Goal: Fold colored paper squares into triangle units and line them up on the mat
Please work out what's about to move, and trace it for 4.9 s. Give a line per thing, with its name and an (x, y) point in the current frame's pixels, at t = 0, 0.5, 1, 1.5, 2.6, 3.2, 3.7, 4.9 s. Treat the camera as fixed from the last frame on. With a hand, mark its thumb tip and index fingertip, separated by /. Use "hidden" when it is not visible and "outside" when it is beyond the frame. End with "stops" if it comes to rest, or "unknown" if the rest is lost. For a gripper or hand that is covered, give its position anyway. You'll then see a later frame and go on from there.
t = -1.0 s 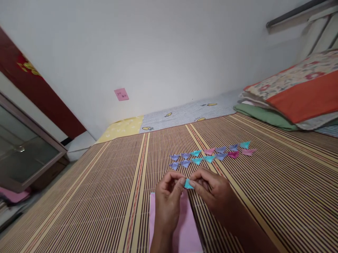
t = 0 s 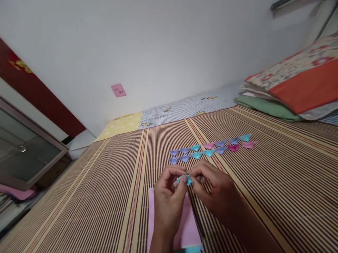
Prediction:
left hand: (187, 176)/(186, 176) (184, 175)/(183, 176) (180, 174)/(182, 177) (182, 175)/(185, 176) (189, 174)/(188, 178) (190, 177)/(191, 175) (185, 178)/(187, 178) (185, 177)/(190, 182)

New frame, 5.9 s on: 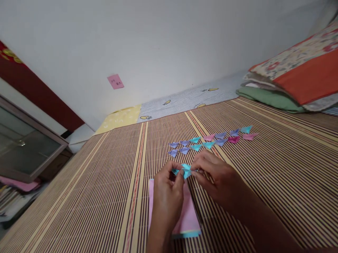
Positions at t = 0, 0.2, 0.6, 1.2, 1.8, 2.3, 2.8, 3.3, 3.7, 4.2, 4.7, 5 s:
turquoise folded paper unit: (186, 171) (186, 171) (188, 171) (189, 170) (187, 170) (188, 170) (191, 169) (193, 169) (194, 169) (193, 170) stops
left hand: (184, 169)/(186, 175) (185, 168)/(187, 174) (187, 170)/(189, 175) (187, 170)/(189, 174) (185, 168)/(187, 173) (186, 168)/(188, 173) (189, 169)/(195, 173) (191, 169)/(197, 174) (192, 169)/(198, 174) (191, 169)/(195, 174) (193, 170)/(196, 174) (192, 166)/(190, 166)
right hand: (196, 170)/(193, 177) (198, 173)/(193, 180) (195, 172)/(195, 179) (195, 171)/(194, 178) (196, 171)/(198, 183) (197, 172)/(195, 178) (200, 169)/(200, 172) (201, 167)/(201, 169) (200, 166)/(200, 170) (204, 164)/(199, 167) (198, 168)/(197, 173) (198, 168)/(197, 174)

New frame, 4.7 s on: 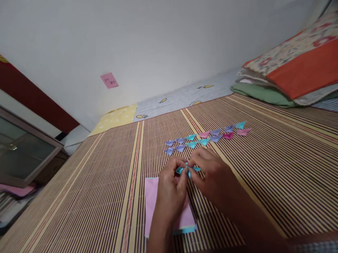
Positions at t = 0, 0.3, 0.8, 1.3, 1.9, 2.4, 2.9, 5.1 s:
turquoise folded paper unit: (188, 171) (189, 170) (187, 170) (185, 170) (230, 144) (273, 135) (257, 130) hidden
left hand: (187, 168)/(190, 171) (185, 164)/(184, 163) (185, 164)/(183, 168) (177, 160)/(175, 164) (161, 156)/(163, 161) (176, 160)/(175, 163) (180, 162)/(180, 165) (182, 163)/(181, 167)
right hand: (192, 165)/(191, 171) (193, 166)/(191, 171) (191, 166)/(191, 173) (191, 166)/(191, 174) (235, 143)/(236, 146) (279, 131)/(283, 136) (255, 127)/(254, 123) unknown

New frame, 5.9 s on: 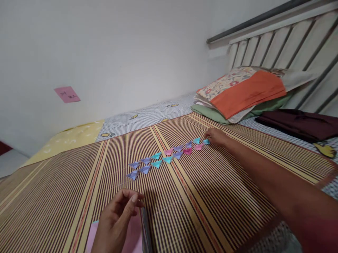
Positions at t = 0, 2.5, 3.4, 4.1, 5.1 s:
pink paper square: (117, 236) (117, 236) (117, 236) (117, 236) (121, 246)
left hand: (139, 195)/(139, 200) (103, 198)/(106, 199) (86, 202)/(90, 203) (68, 228)/(77, 231) outside

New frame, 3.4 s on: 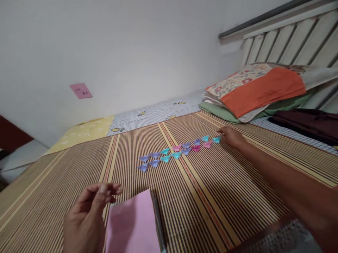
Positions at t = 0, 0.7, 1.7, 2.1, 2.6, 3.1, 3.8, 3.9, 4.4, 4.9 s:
pink paper square: (133, 225) (133, 225) (134, 229) (131, 222) (122, 202) (139, 196) (135, 187) (136, 185) (138, 183) (142, 190)
left hand: (108, 185)/(110, 187) (94, 204)/(100, 209) outside/(123, 239) (119, 252)/(124, 242) (96, 208)/(99, 210) (115, 190)/(111, 194) (119, 192)/(123, 192) (119, 190)/(123, 188) (119, 188)/(109, 182) (124, 190)/(125, 184)

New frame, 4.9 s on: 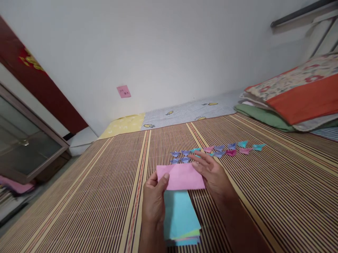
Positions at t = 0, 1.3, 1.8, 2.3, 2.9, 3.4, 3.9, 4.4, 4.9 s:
pink paper square: (180, 176) (179, 165) (184, 167) (185, 174) (186, 177) (188, 176) (186, 176) (188, 182) (183, 182)
left hand: (171, 172)/(168, 169) (177, 173)/(178, 177) (179, 174)/(171, 170) (179, 173)/(180, 176) (181, 174)/(181, 182) (184, 175)/(183, 179) (179, 174)/(183, 175) (191, 180)/(194, 183) (184, 174)/(180, 172)
right hand: (191, 163)/(193, 153) (191, 176)/(188, 168) (188, 169)/(187, 171) (188, 170)/(188, 173) (188, 169)/(193, 173) (188, 171)/(191, 165) (190, 168)/(189, 172) (190, 170)/(187, 169) (203, 167)/(194, 169)

